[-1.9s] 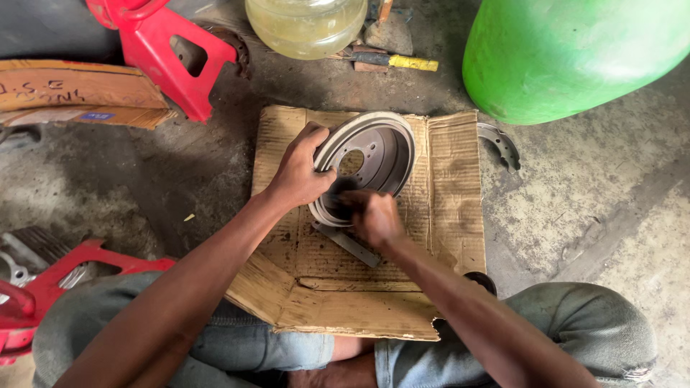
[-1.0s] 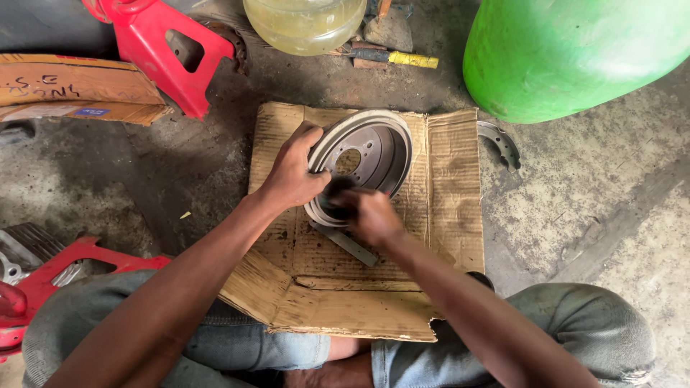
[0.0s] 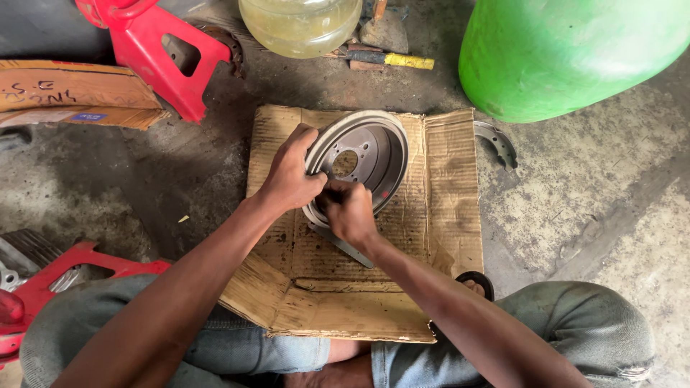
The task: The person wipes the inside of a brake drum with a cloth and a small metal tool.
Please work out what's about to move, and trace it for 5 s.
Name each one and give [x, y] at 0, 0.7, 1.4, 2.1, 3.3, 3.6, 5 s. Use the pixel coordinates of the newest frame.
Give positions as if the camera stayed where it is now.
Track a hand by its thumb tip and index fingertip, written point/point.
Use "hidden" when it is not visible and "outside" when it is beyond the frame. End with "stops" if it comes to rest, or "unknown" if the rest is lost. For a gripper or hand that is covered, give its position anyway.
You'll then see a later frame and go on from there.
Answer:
metal brake drum: [356, 168] [359, 170] [355, 168] [335, 164] [357, 170] [344, 167] [319, 142]
small dark scrubbing cloth: [327, 198] [330, 193] [328, 199] [320, 193] [332, 193] [325, 192] [467, 155]
stained flattened cardboard sheet: [365, 228] [365, 228] [365, 228] [365, 228] [365, 228] [365, 228] [353, 216]
left hand: [320, 172]/[322, 143] [322, 177]/[325, 142] [316, 175]/[314, 141] [300, 157]/[299, 152] [318, 171]/[316, 147] [300, 167]/[298, 133] [287, 136]/[278, 120]
right hand: [336, 198]/[315, 188] [338, 200]/[318, 185] [334, 204]/[322, 198] [337, 197]/[323, 200] [353, 207]/[336, 197] [342, 214]/[319, 191] [434, 168]/[456, 167]

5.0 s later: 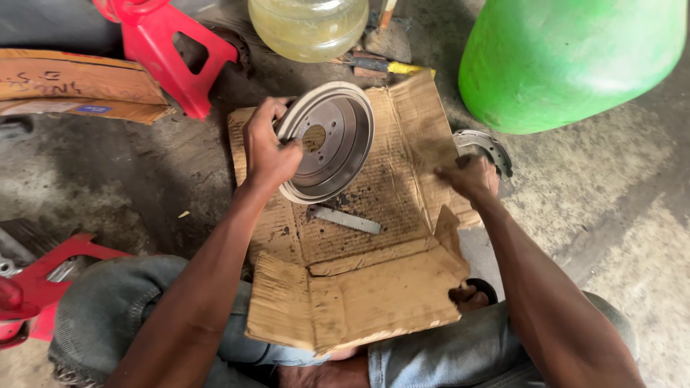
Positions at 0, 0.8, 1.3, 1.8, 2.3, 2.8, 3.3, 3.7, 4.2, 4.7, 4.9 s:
metal brake drum: [325, 142] [318, 155] [337, 178] [341, 175] [345, 175] [331, 171] [336, 176] [337, 175] [327, 177] [320, 172] [325, 173]
small dark scrubbing cloth: [464, 163] [384, 192] [354, 194] [324, 210] [318, 210] [308, 208] [326, 204] [324, 209] [325, 195] [319, 193] [298, 200]
flat grey metal strip tool: [345, 219] [362, 208] [359, 239] stops
left hand: [294, 135]/[286, 120] [287, 152]/[279, 135] [315, 154]/[307, 145] [306, 173]/[312, 131] [307, 174]/[312, 137] [297, 172]/[307, 129] [307, 194]/[313, 127] [305, 183]/[318, 139] [293, 190]/[318, 133] [304, 160]/[309, 132] [313, 162]/[318, 133]
right hand: [432, 174]/[453, 174] [371, 215]/[376, 188] [353, 194]/[346, 188] [342, 229]/[320, 207] [333, 216]/[309, 203] [320, 212]/[303, 207] [338, 217]/[311, 204] [333, 211]/[311, 202] [339, 216]/[312, 205] [330, 214]/[307, 194] [300, 201]/[288, 189]

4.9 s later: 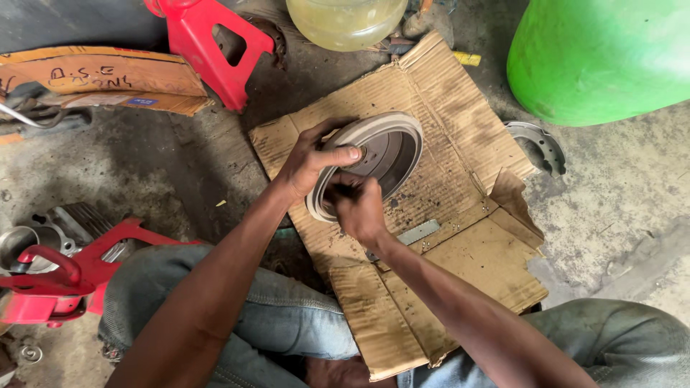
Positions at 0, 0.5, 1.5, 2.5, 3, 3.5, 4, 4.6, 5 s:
right hand: [337, 194]/[326, 181] [342, 207]/[328, 196] [347, 205]/[328, 195] [364, 205]/[335, 195] [349, 206]/[327, 187] [359, 206]/[344, 190] [357, 210]/[332, 191] [343, 200]/[327, 184] [352, 206]/[331, 190]

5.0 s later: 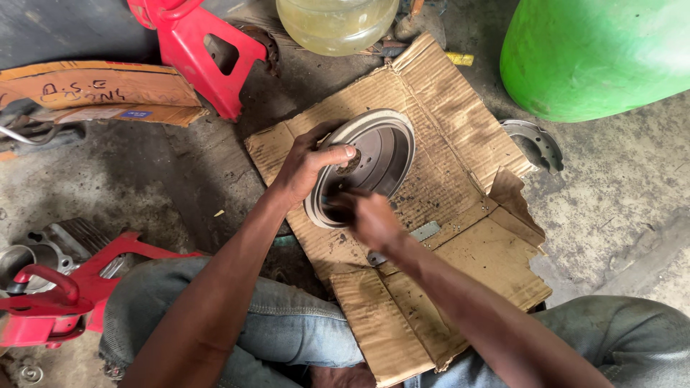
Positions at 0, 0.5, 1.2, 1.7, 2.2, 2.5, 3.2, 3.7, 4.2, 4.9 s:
right hand: [350, 211]/[328, 196] [348, 215]/[320, 198] [347, 217]/[330, 196] [361, 206]/[343, 194] [347, 212]/[333, 199] [347, 210]/[331, 196] [366, 207]/[341, 208] [362, 216]/[334, 199] [352, 204]/[333, 201] [341, 207]/[323, 199]

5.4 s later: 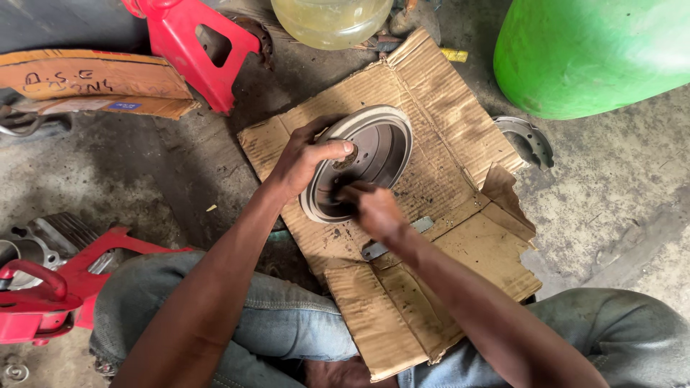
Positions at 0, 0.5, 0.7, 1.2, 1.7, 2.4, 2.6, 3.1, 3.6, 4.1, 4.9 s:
small dark scrubbing cloth: [341, 191] [338, 177] [336, 190] [329, 194] [333, 196] [339, 195] [331, 198] [340, 193] [334, 199] [329, 192] [335, 193]
right hand: [343, 201]/[327, 193] [358, 196]/[335, 175] [353, 215]/[330, 202] [331, 198]/[323, 198] [345, 197]/[327, 197] [348, 204]/[328, 194] [346, 200]/[325, 193] [347, 198]/[328, 194] [353, 200]/[330, 195] [330, 192]/[323, 190] [353, 205]/[327, 192]

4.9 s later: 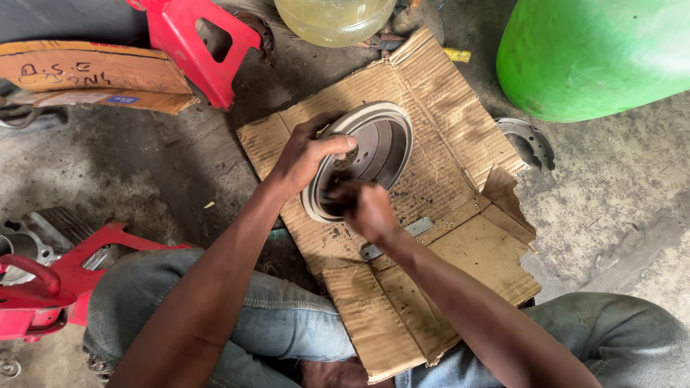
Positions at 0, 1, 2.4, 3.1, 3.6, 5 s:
small dark scrubbing cloth: [335, 193] [328, 201] [352, 193] [341, 198] stops
right hand: [353, 205]/[327, 192] [347, 208]/[322, 194] [357, 203]/[344, 191] [356, 199]/[332, 193] [347, 210]/[321, 197] [358, 206]/[332, 198]

